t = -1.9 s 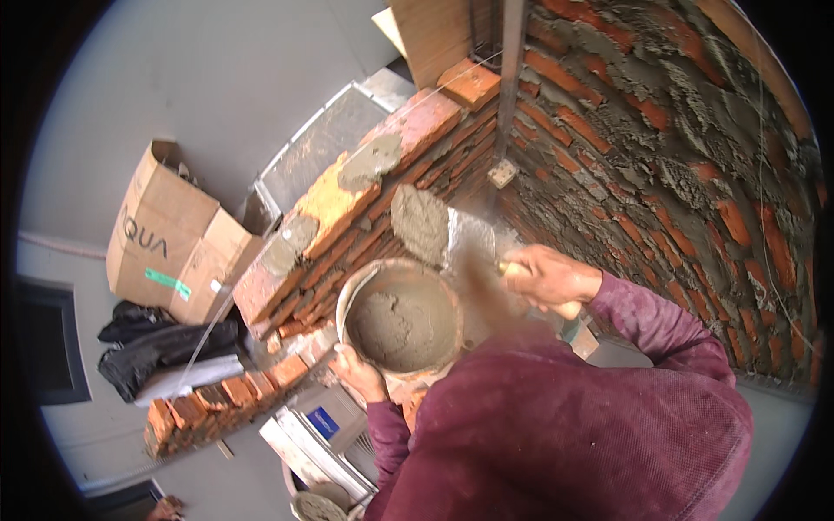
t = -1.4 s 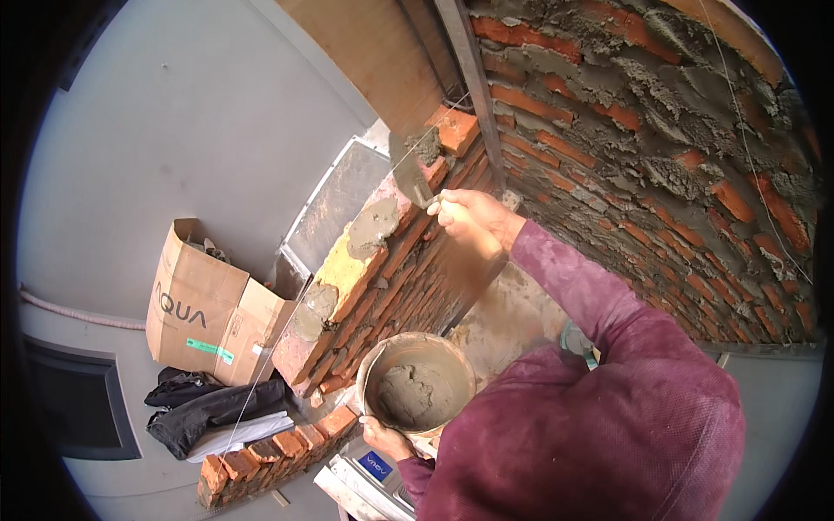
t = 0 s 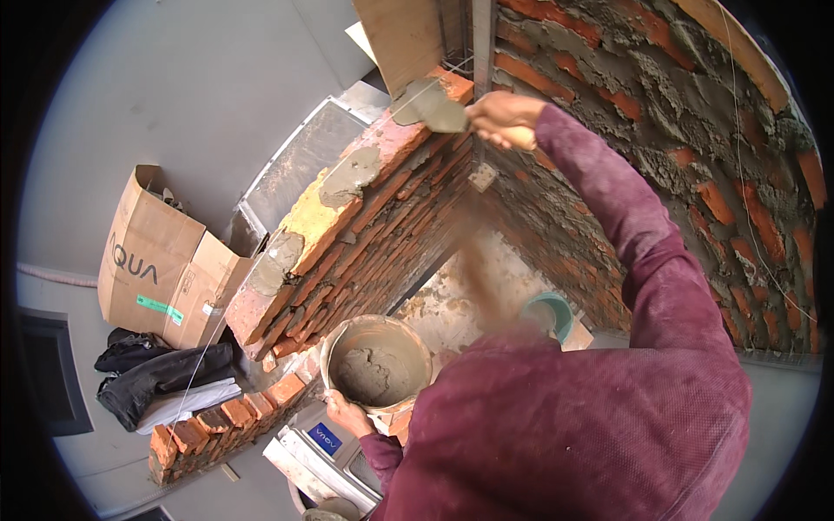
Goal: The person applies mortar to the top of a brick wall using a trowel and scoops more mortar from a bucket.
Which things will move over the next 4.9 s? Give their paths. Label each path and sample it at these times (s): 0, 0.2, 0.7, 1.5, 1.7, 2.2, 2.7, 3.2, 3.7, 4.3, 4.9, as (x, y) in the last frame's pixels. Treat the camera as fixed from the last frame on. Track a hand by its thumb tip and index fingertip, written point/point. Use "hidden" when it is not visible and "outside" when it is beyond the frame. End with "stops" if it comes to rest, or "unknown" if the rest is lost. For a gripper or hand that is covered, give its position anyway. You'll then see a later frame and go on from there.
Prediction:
large steel trowel with wooden handle: (450, 117) (484, 121) (495, 98) (262, 228) (230, 264) (295, 356) (368, 394) (406, 349) (396, 347) (379, 372) (444, 166)
tan mortar-stained bucket: (377, 363) (377, 365) (358, 405) (350, 416) (345, 408) (327, 413) (358, 398) (387, 387) (376, 385) (367, 353) (378, 333)
left hand: (328, 389)/(344, 401) (327, 396)/(345, 408) (328, 449)/(341, 440) (330, 442)/(349, 445) (326, 438)/(343, 446) (297, 443)/(317, 450) (279, 424)/(300, 412) (301, 397)/(320, 402) (298, 383)/(315, 398) (295, 370)/(318, 385) (320, 357)/(334, 372)
right hand: (475, 113)/(485, 133) (500, 126)/(513, 140) (557, 133)/(561, 117) (289, 214)/(302, 206) (252, 238)/(251, 238) (332, 339)/(320, 330) (419, 369)/(413, 361) (473, 337)/(463, 330) (462, 360)/(462, 350) (425, 394)/(439, 392) (465, 193)/(470, 208)

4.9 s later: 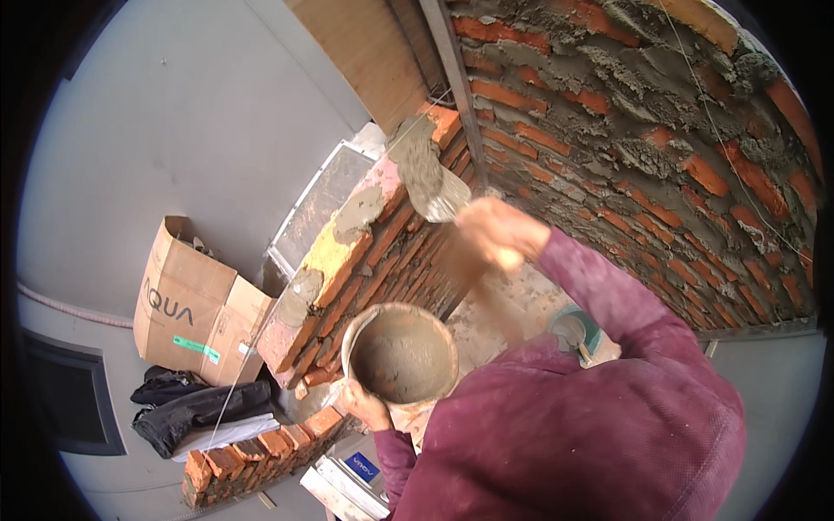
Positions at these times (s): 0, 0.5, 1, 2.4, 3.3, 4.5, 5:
large steel trowel with wooden handle: (437, 193) (448, 168) (453, 137) (389, 385) (417, 367) (404, 150) (399, 135)
tan mortar-stained bucket: (400, 356) (396, 389) (389, 391) (372, 405) (386, 347) (399, 344) (403, 351)
left hand: (347, 379)/(361, 393) (343, 417)/(363, 425) (348, 420)/(365, 430) (320, 408)/(332, 416) (339, 360)/(353, 371) (351, 372)/(367, 386) (355, 378)/(371, 391)
right hand: (459, 215)/(466, 228) (474, 189)/(484, 196) (483, 145)/(494, 153) (448, 389)/(444, 378) (468, 374)/(474, 368) (472, 133)/(453, 128) (448, 141)/(445, 133)

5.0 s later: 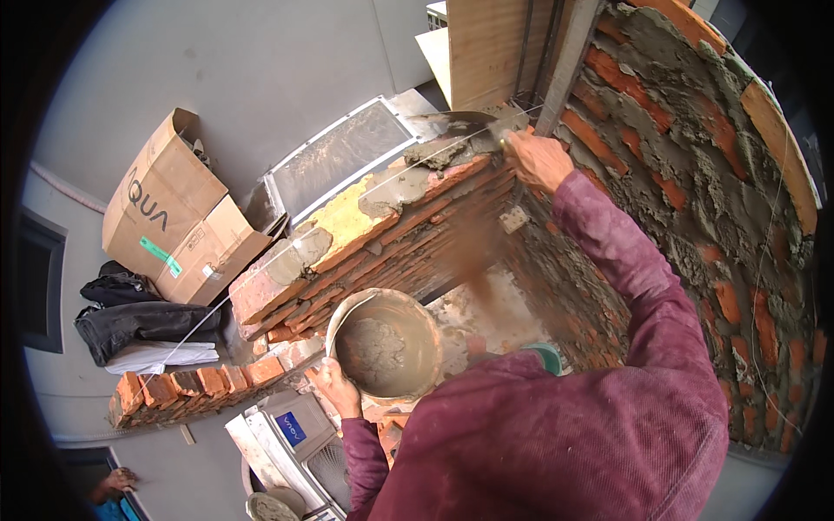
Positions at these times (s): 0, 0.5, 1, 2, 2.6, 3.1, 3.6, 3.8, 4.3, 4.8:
large steel trowel with wooden handle: (467, 124) (457, 127) (500, 210) (410, 299) (433, 345) (423, 355) (470, 201) (501, 121) (545, 186) (515, 131)
tan mortar-stained bucket: (384, 345) (392, 345) (392, 352) (402, 338) (402, 357) (415, 331) (395, 331) (394, 337) (380, 347) (397, 350)
left hand: (327, 359)/(338, 376) (338, 357)/(348, 368) (350, 368)/(349, 359) (336, 312)/(340, 339) (371, 306)/(359, 324) (351, 316)/(352, 332) (334, 325)/(340, 343) (330, 331)/(337, 350) (327, 345)/(331, 364) (344, 353)/(350, 371)
right hand: (513, 153)/(514, 143) (484, 151)/(490, 159) (534, 244)/(529, 229) (467, 323)/(459, 307) (465, 366)/(470, 361) (455, 394)/(468, 395) (502, 242)/(501, 256) (522, 146)/(502, 156) (576, 201)/(567, 224) (550, 133)/(549, 160)

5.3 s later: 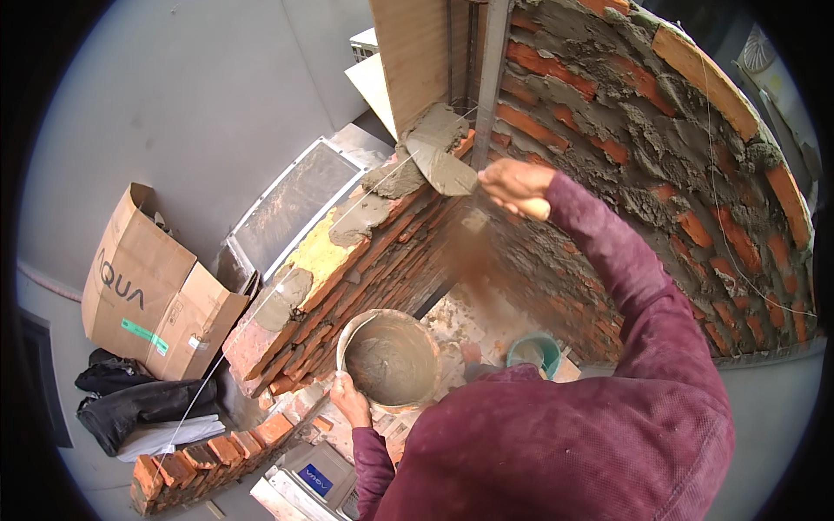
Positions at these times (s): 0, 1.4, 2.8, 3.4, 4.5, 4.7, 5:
large steel trowel with wooden handle: (450, 173) (448, 334) (429, 372) (439, 350) (510, 161) (447, 118) (392, 147)
tan mortar-stained bucket: (390, 359) (405, 343) (417, 370) (417, 327) (403, 345) (398, 358) (396, 368)
left hand: (338, 374)/(348, 390) (344, 326)/(357, 336) (389, 322)/(389, 327) (350, 319)/(360, 336) (380, 348)/(382, 357) (381, 351)/(382, 356) (377, 361)/(379, 365)
right hand: (480, 179)/(491, 197) (496, 358)/(496, 347) (471, 399)/(476, 394) (507, 367)/(488, 362) (569, 187)/(573, 177) (528, 151)/(507, 135) (436, 153)/(435, 139)

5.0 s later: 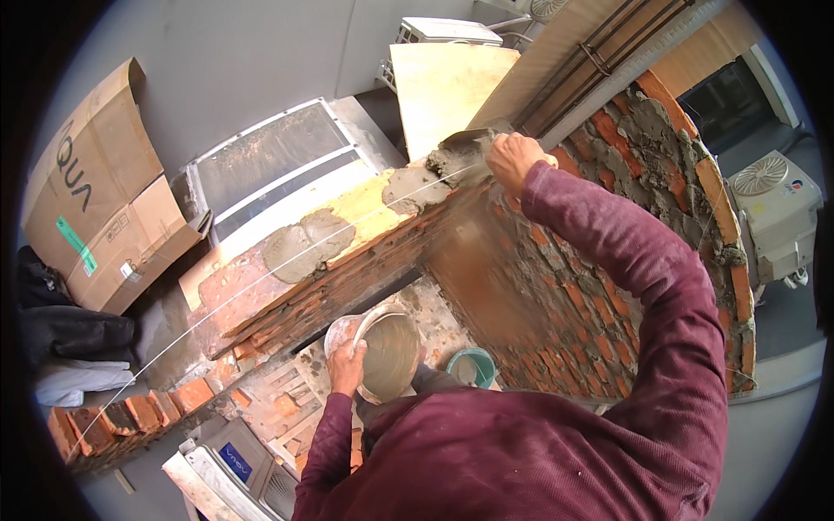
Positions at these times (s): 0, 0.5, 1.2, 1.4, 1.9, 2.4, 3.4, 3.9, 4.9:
large steel trowel with wooden handle: (472, 138) (556, 151) (526, 193) (480, 290) (464, 336) (468, 288) (470, 346) (459, 343) (509, 282)
tan mortar-stained bucket: (378, 353) (350, 362) (360, 363) (396, 351) (441, 321) (447, 313) (448, 329) (474, 348) (412, 333)
left hand: (361, 342)/(357, 347) (330, 353)/(326, 361) (329, 362)/(326, 370) (348, 341)/(349, 355) (405, 280)/(394, 305) (414, 284)/(413, 297) (424, 305)/(403, 320) (476, 300)/(446, 322) (363, 355)/(366, 364)
right hand: (511, 162)/(513, 151) (585, 208)/(589, 213) (547, 220)/(551, 225) (529, 312)/(523, 303) (497, 332)/(493, 323) (500, 323)/(500, 314) (503, 340)/(501, 329) (492, 355)/(488, 351) (561, 309)/(539, 301)

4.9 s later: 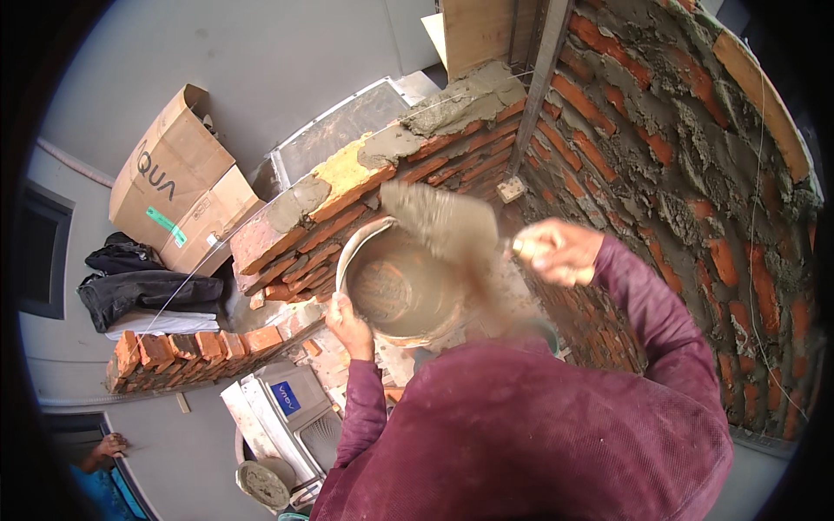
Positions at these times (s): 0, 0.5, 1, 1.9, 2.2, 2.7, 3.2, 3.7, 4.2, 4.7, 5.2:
large steel trowel with wooden handle: (463, 228) (430, 96) (481, 169) (463, 305) (437, 296) (446, 286) (539, 327) (554, 339) (534, 338) (505, 330) (416, 327)
tan mortar-stained bucket: (400, 283) (374, 326) (336, 426) (228, 426) stops
gray bucket full of mortar: (265, 483) (265, 483) (265, 483) (265, 483) (272, 482) (270, 486) (275, 468) (387, 339) (440, 287) stops
teal bucket with a small trowel inside: (542, 337) (542, 337) (542, 337) (542, 337) (542, 337) (542, 337) (542, 337) (542, 337) (523, 340) (504, 329) (447, 330)
left hand: (339, 294)/(349, 305) (328, 348)/(339, 351) (328, 454)/(335, 447) (245, 432)/(256, 424) (249, 492)/(250, 507) (276, 506)/(278, 509) (254, 475)/(267, 482) (364, 346)/(372, 348) (422, 285)/(423, 295) (431, 345)/(433, 349) (431, 369)/(442, 372)
right hand: (534, 266)/(514, 255) (492, 97)/(484, 91) (528, 213)/(523, 210) (435, 315)/(437, 312) (407, 312)/(409, 309) (464, 304)/(464, 298) (549, 365)/(551, 358) (549, 378)/(553, 375) (532, 366)/(533, 363) (506, 365)/(508, 361) (442, 355)/(441, 349)

